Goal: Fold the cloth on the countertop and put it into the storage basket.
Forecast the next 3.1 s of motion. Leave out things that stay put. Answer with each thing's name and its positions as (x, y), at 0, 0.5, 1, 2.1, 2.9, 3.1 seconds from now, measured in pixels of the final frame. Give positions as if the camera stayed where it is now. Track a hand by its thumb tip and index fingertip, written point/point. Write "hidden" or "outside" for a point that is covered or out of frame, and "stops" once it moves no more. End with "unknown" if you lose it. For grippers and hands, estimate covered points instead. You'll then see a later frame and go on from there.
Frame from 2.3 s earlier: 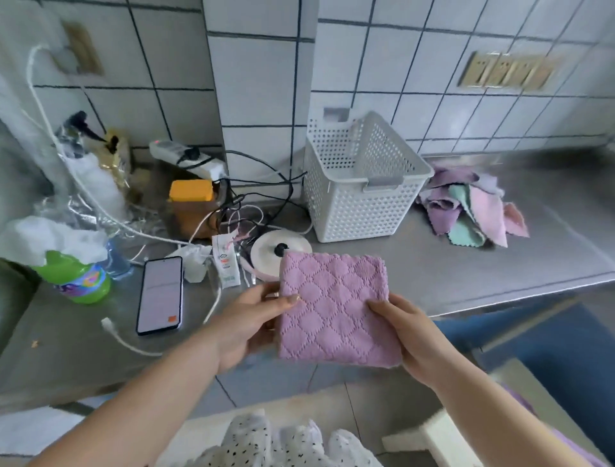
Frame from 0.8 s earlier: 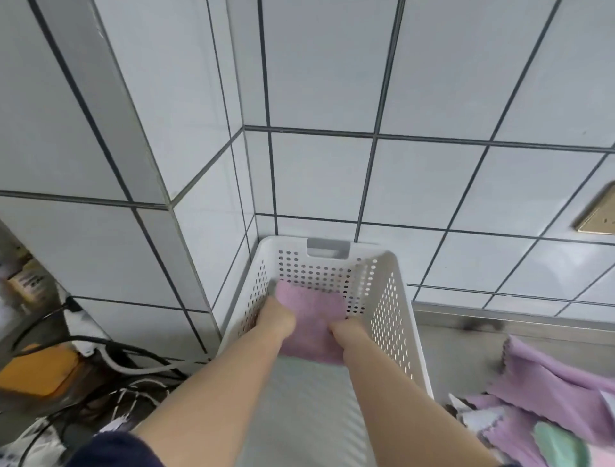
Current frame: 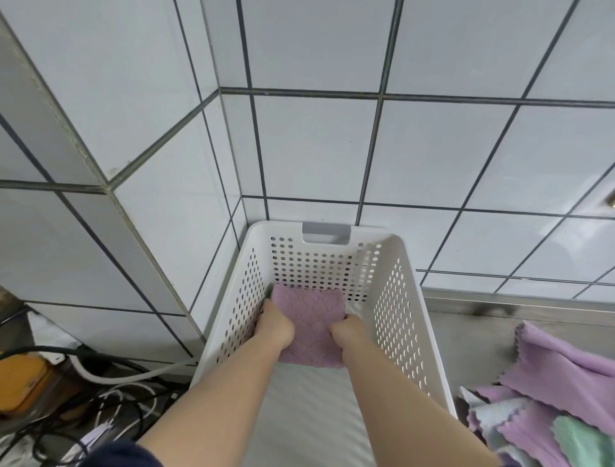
pink quilted cloth: (309, 325) (316, 327) (306, 325) (307, 344) stops
left hand: (279, 321)/(265, 301) (305, 329)/(303, 300) (310, 333)/(290, 303) (326, 312)/(320, 322) (225, 459)/(244, 379) outside
right hand: (333, 329)/(329, 323) (328, 331)/(326, 331) (325, 330)/(328, 334) (327, 305)/(335, 291) (291, 455)/(358, 393) outside

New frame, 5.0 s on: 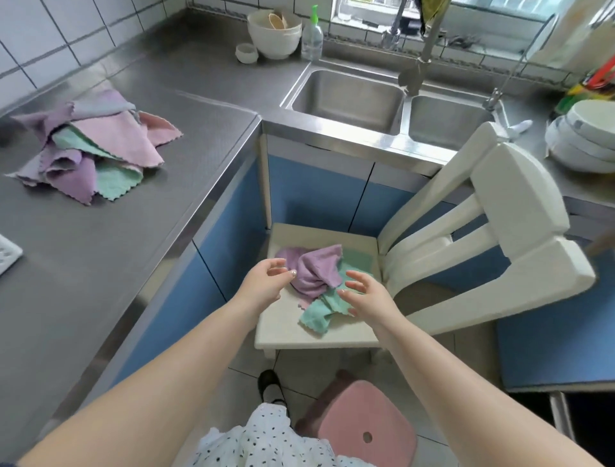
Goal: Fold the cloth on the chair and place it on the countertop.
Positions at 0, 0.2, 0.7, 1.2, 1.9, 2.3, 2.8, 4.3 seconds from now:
pink and green two-sided cloth: (346, 287) (346, 287) (346, 287) (346, 287) (351, 280) (348, 274) (359, 247) (334, 326)
left hand: (294, 269)/(286, 260) (299, 242)/(294, 236) (310, 250)/(306, 246) (332, 312)/(329, 301) (330, 306)/(326, 289) (339, 274)/(342, 270) (332, 227)/(334, 228) (309, 338)/(309, 334)
right hand: (337, 289)/(345, 271) (336, 259)/(343, 247) (344, 260)/(350, 251) (347, 313)/(345, 301) (344, 297)/(345, 297) (352, 267)/(350, 264) (384, 214)/(376, 212) (363, 317)/(362, 315)

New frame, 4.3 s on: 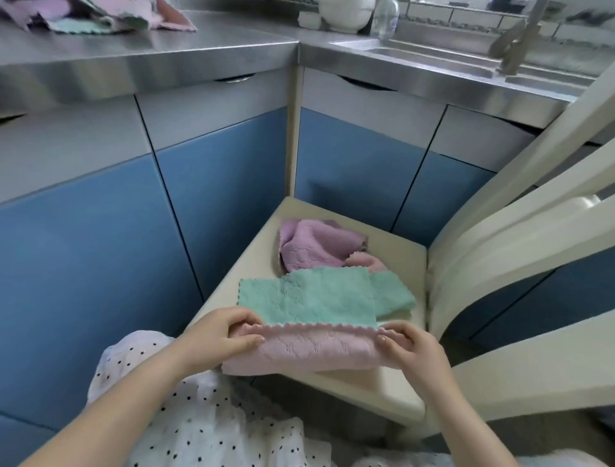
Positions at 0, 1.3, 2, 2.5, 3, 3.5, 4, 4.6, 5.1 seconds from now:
pink and green two-sided cloth: (315, 327) (305, 292) (301, 301) (302, 295) (299, 303) (293, 265) (317, 284) (318, 321) (323, 299)
left hand: (264, 338)/(266, 330) (253, 271)/(258, 258) (289, 325)/(278, 306) (288, 315)/(297, 305) (296, 340)/(305, 339) (280, 300)/(287, 295) (300, 274)/(288, 241) (279, 339)/(295, 327) (299, 310)/(301, 306)
right hand: (378, 336)/(377, 331) (355, 271)/(349, 258) (301, 310)/(306, 289) (317, 280)/(317, 274) (293, 278)/(296, 276) (312, 237)/(318, 231) (339, 281)/(338, 258) (353, 341)/(338, 328) (353, 337)/(349, 320)

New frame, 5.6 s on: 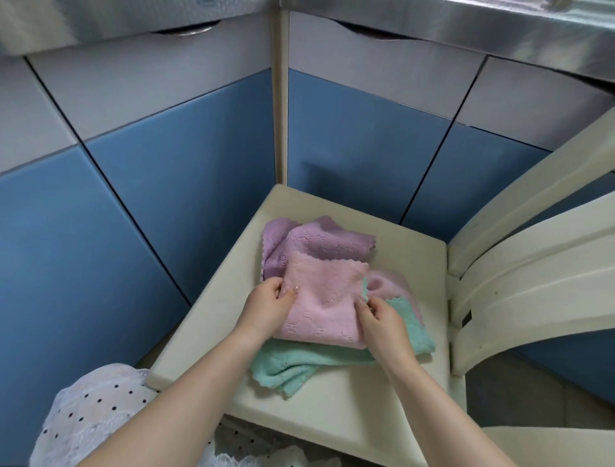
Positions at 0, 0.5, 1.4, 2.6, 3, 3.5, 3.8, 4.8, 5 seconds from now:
pink and green two-sided cloth: (325, 301) (325, 304) (321, 307) (220, 168) outside outside outside stops
left hand: (296, 286)/(284, 300) (292, 283)/(287, 271) (273, 292)/(272, 285) (140, 187)/(145, 124) outside outside outside outside (138, 118)/(149, 108)
right hand: (357, 298)/(368, 319) (374, 296)/(373, 294) (364, 307)/(367, 297) (263, 149)/(254, 153) outside outside outside outside (211, 84)/(209, 68)

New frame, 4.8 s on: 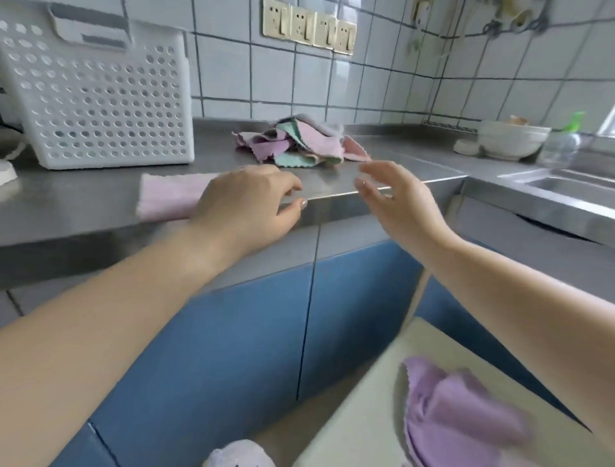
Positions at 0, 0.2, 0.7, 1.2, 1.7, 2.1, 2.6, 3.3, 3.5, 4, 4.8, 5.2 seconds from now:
purple and gray two-sided cloth: (459, 416) (459, 416) (459, 416) (476, 429) (459, 402) (500, 370) (511, 299) (481, 413) (481, 432) (469, 424) (449, 409) (449, 411)
left hand: (304, 195)/(303, 182) (423, 294)/(415, 281) outside outside (467, 323)/(474, 329) (454, 274)/(462, 277) (433, 217)/(459, 215) (400, 372)/(413, 379) (402, 400)/(408, 404) (391, 372)/(387, 356) (385, 354)/(373, 335) (385, 359)/(369, 335)
right hand: (357, 177)/(356, 165) (465, 280)/(458, 265) outside outside (556, 397)/(550, 403) outside/(599, 334) outside (601, 462)/(592, 457) outside (575, 431)/(570, 429) (528, 398)/(528, 402) (528, 396)/(529, 400)

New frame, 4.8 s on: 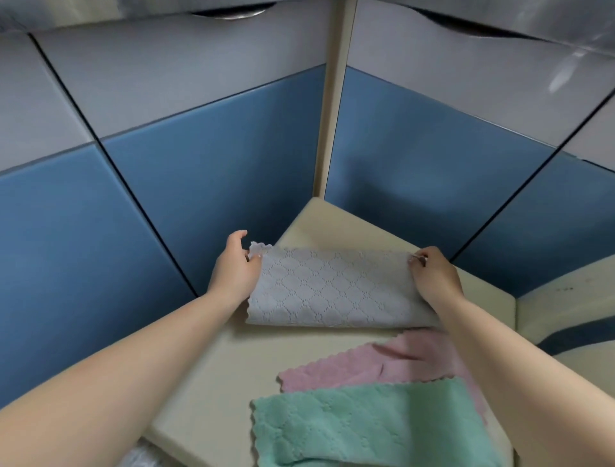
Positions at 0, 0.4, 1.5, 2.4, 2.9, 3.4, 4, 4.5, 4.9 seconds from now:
purple and gray two-sided cloth: (336, 287) (336, 289) (330, 291) (316, 283) (313, 299) (328, 274) (327, 266) (331, 266) (330, 263)
left hand: (257, 249)/(244, 228) (257, 254)/(239, 230) (296, 283)/(278, 248) (247, 315)/(279, 309) (260, 312)/(287, 301) (281, 278)/(289, 280) (294, 255)/(281, 267) (300, 236)/(300, 221) (323, 265)/(320, 233)
right hand: (414, 255)/(416, 258) (415, 253)/(417, 256) (358, 288)/(369, 257) (353, 303)/(334, 290) (356, 325)/(345, 321) (363, 294)/(353, 277) (352, 275)/(354, 243) (366, 266)/(360, 240) (332, 271)/(344, 243)

